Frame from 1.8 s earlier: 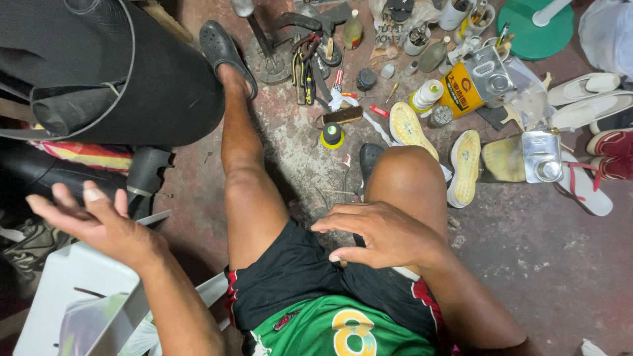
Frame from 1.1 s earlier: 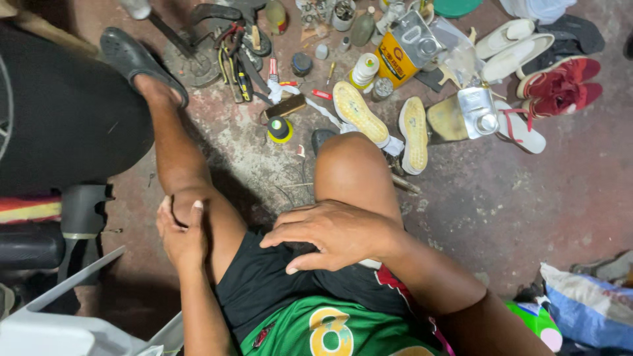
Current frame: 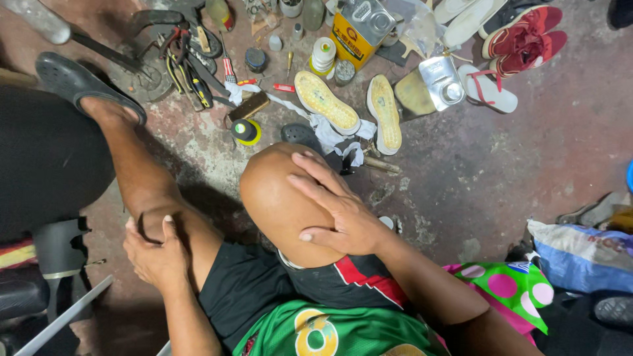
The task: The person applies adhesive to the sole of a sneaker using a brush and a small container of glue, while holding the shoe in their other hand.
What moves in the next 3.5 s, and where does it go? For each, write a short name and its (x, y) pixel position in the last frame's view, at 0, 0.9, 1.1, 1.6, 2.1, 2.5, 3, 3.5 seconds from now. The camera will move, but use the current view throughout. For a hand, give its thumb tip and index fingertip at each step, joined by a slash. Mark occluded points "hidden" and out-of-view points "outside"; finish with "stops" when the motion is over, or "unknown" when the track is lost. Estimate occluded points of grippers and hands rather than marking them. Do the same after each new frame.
left hand: (170, 220)/(132, 220) (164, 222)/(126, 221) (164, 221)/(126, 220) (170, 222)/(136, 218) (173, 220)/(141, 217) (171, 223)/(135, 216) (136, 235)/(170, 222) (155, 230)/(179, 220)
right hand: (302, 238)/(291, 178) (358, 156)/(348, 153) (345, 174)/(337, 153) (320, 204)/(323, 162) (320, 195)/(321, 161) (310, 198)/(313, 160) (308, 192)/(309, 156) (303, 195)/(299, 157)

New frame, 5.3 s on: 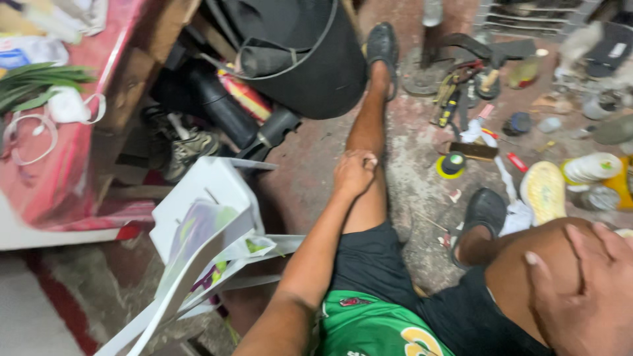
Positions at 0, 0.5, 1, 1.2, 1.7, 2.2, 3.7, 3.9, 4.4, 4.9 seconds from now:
left hand: (373, 162)/(373, 160) (373, 155)/(376, 149) (372, 150)/(372, 151) (369, 155)/(369, 156) (431, 192)/(430, 191) (437, 196)/(441, 182) (439, 259)/(477, 233) (437, 262)/(477, 235) (438, 256)/(477, 235) (433, 264)/(476, 233)

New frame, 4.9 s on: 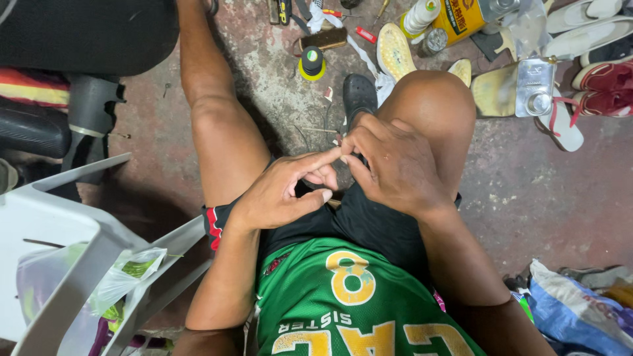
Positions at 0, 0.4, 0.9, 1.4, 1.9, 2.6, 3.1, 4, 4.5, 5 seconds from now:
yellow glue cup with brushes: hidden hidden hidden hidden hidden outside outside outside (166, 240) (284, 178)
left hand: (322, 196)/(344, 144) (326, 198)/(344, 149) (292, 167)/(302, 153) (201, 216)/(205, 240) (151, 324)/(151, 329) outside outside outside (198, 301)/(140, 278) (302, 206)/(290, 170)
right hand: (345, 161)/(351, 150) (344, 166)/(351, 155) (348, 150)/(353, 143) (332, 170)/(338, 157) (306, 183)/(309, 170) (276, 183)/(275, 170) (281, 175)/(279, 163) outside (210, 257)/(149, 201) (282, 196)/(290, 140)

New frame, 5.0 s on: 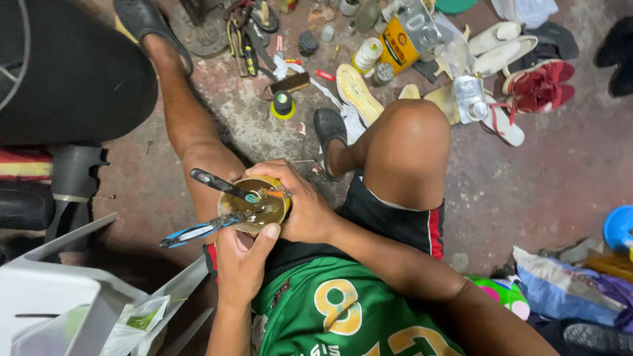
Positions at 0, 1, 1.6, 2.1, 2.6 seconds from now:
yellow glue cup with brushes: (254, 204) (293, 146) (312, 22) (311, 1) (310, 11)
left hand: (274, 227)/(260, 197) (302, 176)/(276, 118) (247, 82)/(240, 66) (262, 83)/(261, 70) (269, 86)/(265, 75)
right hand: (255, 221)/(257, 171) (312, 141)/(317, 132) (336, 34)/(350, 36) (327, 15)/(327, 18) (319, 13)/(323, 20)

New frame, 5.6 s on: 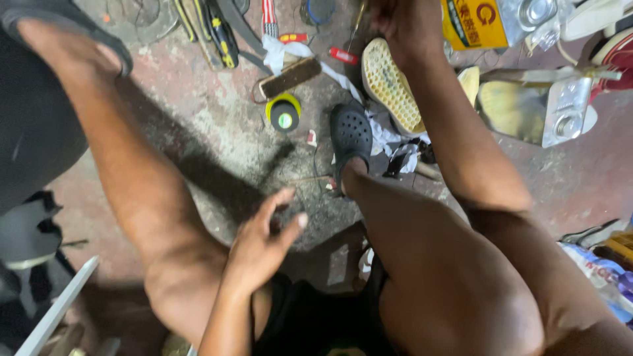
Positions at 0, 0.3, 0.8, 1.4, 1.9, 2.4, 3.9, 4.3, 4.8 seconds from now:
glue-crusted toothbrush: hidden hidden (441, 212) (389, 178) (295, 195) (229, 309) (317, 336) outside outside
white cloth rag: (384, 133) (384, 133) (384, 133) (384, 133) (384, 133) (384, 133) (468, 250) (350, 289) (357, 267)
left hand: (301, 223)/(288, 196) (277, 207)/(272, 188) (279, 213)/(272, 196) (336, 232)/(340, 204) (311, 219)/(318, 213) (249, 327)/(260, 315) outside/(308, 335) outside outside/(316, 355)
right hand: outside (342, 118)/(330, 118) (455, 234)/(437, 233) (397, 217)/(388, 205) (374, 170)/(378, 162) (368, 173)/(374, 169) outside outside (370, 332)/(364, 315)

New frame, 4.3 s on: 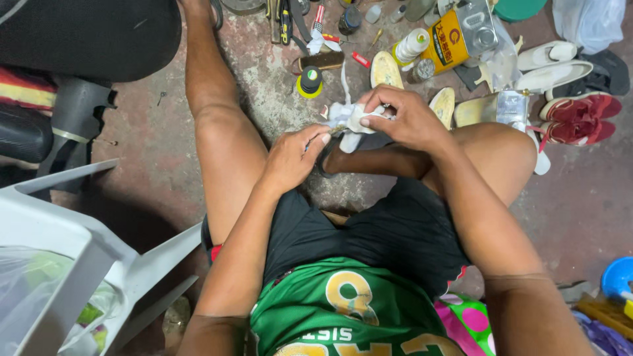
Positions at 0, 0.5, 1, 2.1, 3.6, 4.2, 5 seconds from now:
glue-crusted toothbrush: (324, 133) (331, 130) (326, 126) (320, 130) (320, 134) (323, 121) (341, 122)
white cloth rag: (351, 121) (359, 127) (352, 117) (365, 115) (345, 130) (360, 113) (360, 119)
left hand: (325, 138)/(327, 130) (325, 137)/(324, 126) (327, 135)/(324, 118) (311, 139)/(311, 128) (319, 141)/(317, 131) (313, 131)/(314, 124) (344, 129)/(338, 121)
right hand: (362, 124)/(367, 114) (361, 122)/(359, 122) (357, 104)/(356, 108) (367, 92)/(370, 96) (343, 119)/(344, 120) (366, 98)/(360, 98) (366, 94)/(357, 108)

